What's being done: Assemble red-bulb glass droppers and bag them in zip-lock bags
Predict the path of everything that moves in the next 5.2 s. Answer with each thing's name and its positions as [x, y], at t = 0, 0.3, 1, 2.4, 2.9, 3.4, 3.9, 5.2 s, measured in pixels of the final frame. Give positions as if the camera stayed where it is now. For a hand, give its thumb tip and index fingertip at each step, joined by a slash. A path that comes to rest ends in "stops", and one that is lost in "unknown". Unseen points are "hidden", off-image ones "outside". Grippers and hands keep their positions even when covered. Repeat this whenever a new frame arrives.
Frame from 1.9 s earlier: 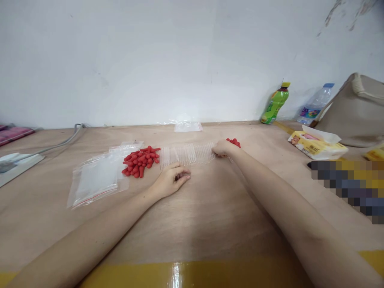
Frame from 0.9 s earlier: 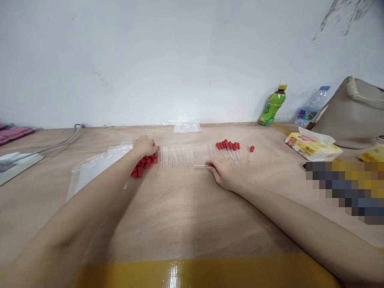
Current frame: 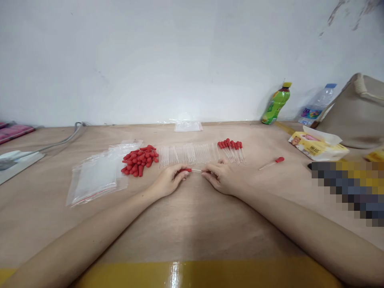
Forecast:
glass dropper with red bulb: [272, 163] [272, 163] [272, 163] [272, 163] [272, 163] [260, 169] [238, 150] hidden
red rubber bulb: [187, 170] [188, 173] [186, 174] [237, 142] hidden hidden hidden hidden
clear glass dropper tube: [200, 170] [200, 174] [200, 174] [244, 149] hidden hidden hidden hidden
right hand: [205, 173]/[203, 175] [204, 174]/[202, 176] [206, 175]/[206, 177] [238, 147]/[242, 153] [259, 167]/[261, 164] [250, 161]/[254, 160] [238, 153]/[235, 154] [217, 149]/[220, 149]

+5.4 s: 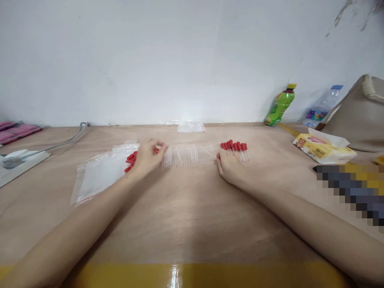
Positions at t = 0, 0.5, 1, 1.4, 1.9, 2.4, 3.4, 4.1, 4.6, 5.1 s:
red rubber bulb: hidden [150, 145] [180, 160] [190, 170] [190, 171] [190, 173] [190, 177] stops
clear glass dropper tube: [213, 155] [208, 163] [208, 163] [205, 169] [202, 171] [202, 173] stops
left hand: [166, 147]/[165, 148] [155, 146]/[150, 145] [177, 156]/[178, 154] [193, 174]/[186, 173] [194, 174]/[192, 170] [195, 177]/[195, 176] [196, 180]/[197, 180] [197, 180]/[197, 179] [194, 177]/[194, 175] [196, 180]/[196, 178]
right hand: [217, 159]/[216, 159] [215, 167]/[210, 167] [215, 168]/[210, 167] [210, 171]/[206, 171] [207, 174]/[204, 175] [207, 174]/[203, 176] [212, 171]/[205, 174] [207, 175]/[208, 183] [211, 175]/[209, 177] [206, 175]/[205, 179]

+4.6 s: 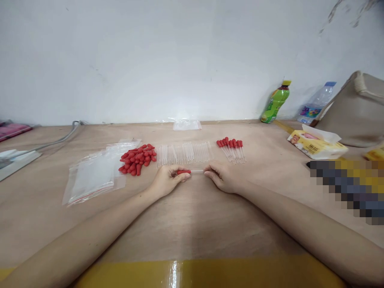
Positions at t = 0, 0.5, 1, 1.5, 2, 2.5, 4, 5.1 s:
left hand: [190, 175]/[190, 173] [192, 178]/[192, 176] [193, 178]/[193, 178] [188, 176]/[190, 171] [190, 177]/[191, 173] [191, 179]/[191, 171] [169, 155]/[168, 157] [168, 151]/[171, 147]
right hand: [207, 172]/[205, 175] [202, 173]/[200, 177] [199, 174]/[200, 181] [202, 174]/[202, 176] [201, 173]/[201, 178] [202, 176]/[207, 184] unknown

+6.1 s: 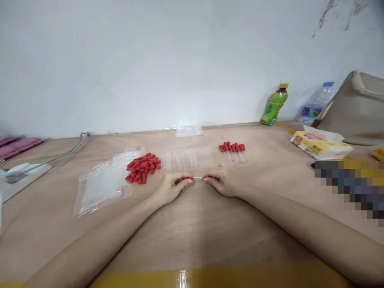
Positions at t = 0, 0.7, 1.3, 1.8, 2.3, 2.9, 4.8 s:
red rubber bulb: [188, 178] [189, 179] [188, 177] [188, 180] [189, 182] [219, 140] hidden
clear glass dropper tube: [200, 178] [202, 179] [201, 177] [202, 178] [201, 182] [227, 147] hidden
left hand: [192, 181]/[194, 181] [193, 182]/[194, 179] [193, 180]/[193, 178] [194, 183]/[195, 181] [195, 185]/[197, 182] [193, 184]/[193, 175] [173, 160]/[171, 163]
right hand: [206, 179]/[202, 182] [210, 179]/[208, 180] [206, 176]/[206, 180] [206, 179]/[206, 181] [203, 181]/[205, 187] [229, 149]/[228, 157] unknown

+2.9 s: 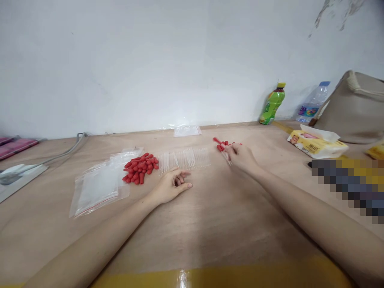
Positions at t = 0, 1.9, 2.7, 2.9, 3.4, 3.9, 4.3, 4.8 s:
red rubber bulb: hidden hidden [142, 146] [139, 137] [183, 177] [186, 175] [186, 179] [186, 181]
clear glass dropper tube: hidden hidden [206, 169] [205, 167] [203, 173] [198, 176] [198, 180] [199, 180]
left hand: [191, 184]/[191, 175] [171, 160]/[169, 163] [149, 149]/[146, 148] [150, 140]/[147, 137] [190, 180]/[184, 178] [190, 180]/[189, 175] [190, 182]/[192, 181] [191, 183]/[192, 182]

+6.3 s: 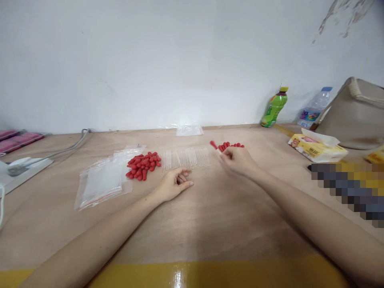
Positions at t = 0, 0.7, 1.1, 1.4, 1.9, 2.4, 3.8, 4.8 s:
red rubber bulb: [214, 145] [224, 145] hidden hidden hidden hidden hidden hidden
red rubber bulb: hidden hidden hidden hidden hidden [151, 152] [186, 169] [187, 178]
clear glass dropper tube: hidden hidden hidden [207, 157] [208, 152] [204, 168] [199, 171] [201, 177]
left hand: [193, 183]/[192, 172] [193, 183]/[192, 178] [193, 183]/[193, 178] [193, 183]/[193, 178] [173, 161]/[172, 163] [158, 155]/[153, 154] [190, 172]/[188, 169] [193, 182]/[193, 178]
right hand: [222, 156]/[224, 161] [225, 151]/[228, 155] [222, 153]/[225, 159] [208, 155]/[212, 158] [211, 156]/[212, 159] [212, 172]/[212, 173] [207, 175]/[202, 173] [209, 177]/[208, 179]

